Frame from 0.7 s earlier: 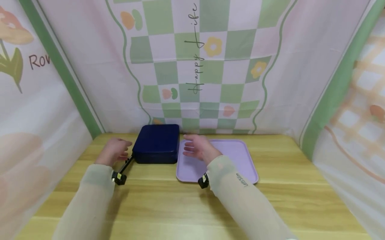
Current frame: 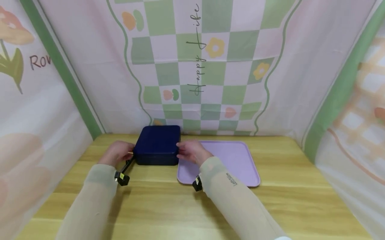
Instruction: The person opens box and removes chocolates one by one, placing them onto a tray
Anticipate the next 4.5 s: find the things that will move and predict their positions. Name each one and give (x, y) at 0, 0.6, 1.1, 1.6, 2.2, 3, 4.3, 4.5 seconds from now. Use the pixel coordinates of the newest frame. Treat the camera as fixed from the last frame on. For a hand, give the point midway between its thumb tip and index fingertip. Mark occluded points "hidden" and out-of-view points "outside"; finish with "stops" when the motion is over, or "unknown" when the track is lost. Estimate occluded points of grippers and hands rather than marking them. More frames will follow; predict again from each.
navy blue box lid: (158, 140) (158, 140) (160, 138) (161, 145) (160, 153) (149, 173) (146, 195) (146, 195)
left hand: (143, 147) (143, 149) (145, 145) (145, 152) (144, 146) (134, 163) (133, 188) (133, 192)
right hand: (187, 144) (185, 146) (188, 145) (191, 145) (190, 150) (184, 165) (174, 201) (172, 216)

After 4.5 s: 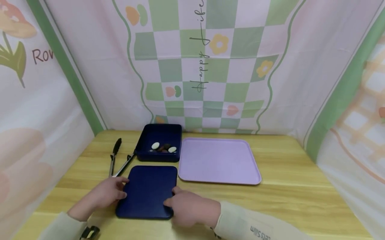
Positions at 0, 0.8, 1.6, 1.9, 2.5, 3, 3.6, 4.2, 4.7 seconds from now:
left hand: (135, 189) (137, 185) (138, 184) (138, 184) (138, 184) (137, 181) (119, 162) (122, 172) (120, 170)
right hand: (175, 212) (177, 207) (208, 171) (242, 164) (249, 177) (251, 178) stops

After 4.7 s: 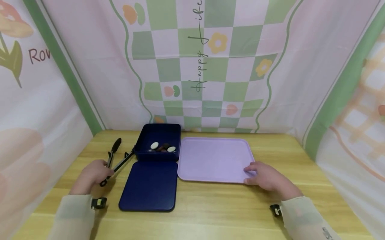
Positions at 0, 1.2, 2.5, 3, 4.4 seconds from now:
black and steel tongs: (116, 162) (105, 145) (92, 147) (87, 143) (130, 128)
left hand: (118, 171) (97, 139) (85, 138) (80, 135) (132, 120)

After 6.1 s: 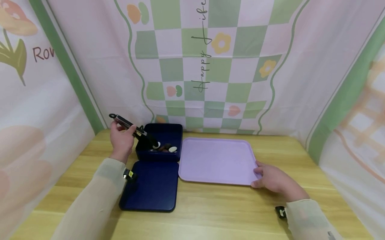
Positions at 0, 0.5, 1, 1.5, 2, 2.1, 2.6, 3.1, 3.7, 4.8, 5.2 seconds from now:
black and steel tongs: (134, 129) (133, 131) (129, 133) (145, 123) (170, 124) (173, 125) (182, 128) (174, 122) (147, 117) (139, 125) (138, 125)
white oval chocolate: (156, 145) (158, 145) (159, 142) (177, 131) (188, 140) stops
left hand: (135, 121) (135, 123) (129, 126) (145, 117) (173, 117) (178, 118) (189, 123) (181, 115) (154, 112) (147, 118) (145, 119)

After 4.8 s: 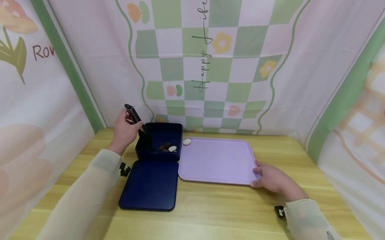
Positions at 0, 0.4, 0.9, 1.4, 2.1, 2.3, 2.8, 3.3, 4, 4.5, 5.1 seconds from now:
black and steel tongs: (139, 125) (139, 124) (139, 126) (131, 127) (134, 123) (142, 120) (173, 125) (188, 130) (188, 128) (191, 133) (179, 122)
dark chocolate piece: (152, 150) (152, 150) (151, 149) (150, 148) (166, 131) (173, 129) (199, 135) (207, 142) stops
left hand: (147, 117) (145, 118) (146, 120) (136, 118) (131, 117) (140, 114) (172, 116) (186, 120) (192, 120) (194, 123) (180, 113)

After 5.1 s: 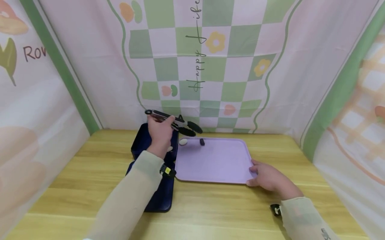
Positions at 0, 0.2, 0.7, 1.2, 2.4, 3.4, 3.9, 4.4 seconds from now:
black and steel tongs: (174, 123) (161, 116) (139, 121) (140, 129) (127, 131) (180, 127) (199, 132) (203, 132)
brown chocolate piece: (158, 148) (158, 148) (158, 148) (158, 148) (157, 142) (207, 136) (218, 142) (224, 144)
left hand: (175, 113) (162, 106) (144, 115) (144, 122) (127, 123) (179, 119) (200, 122) (205, 124)

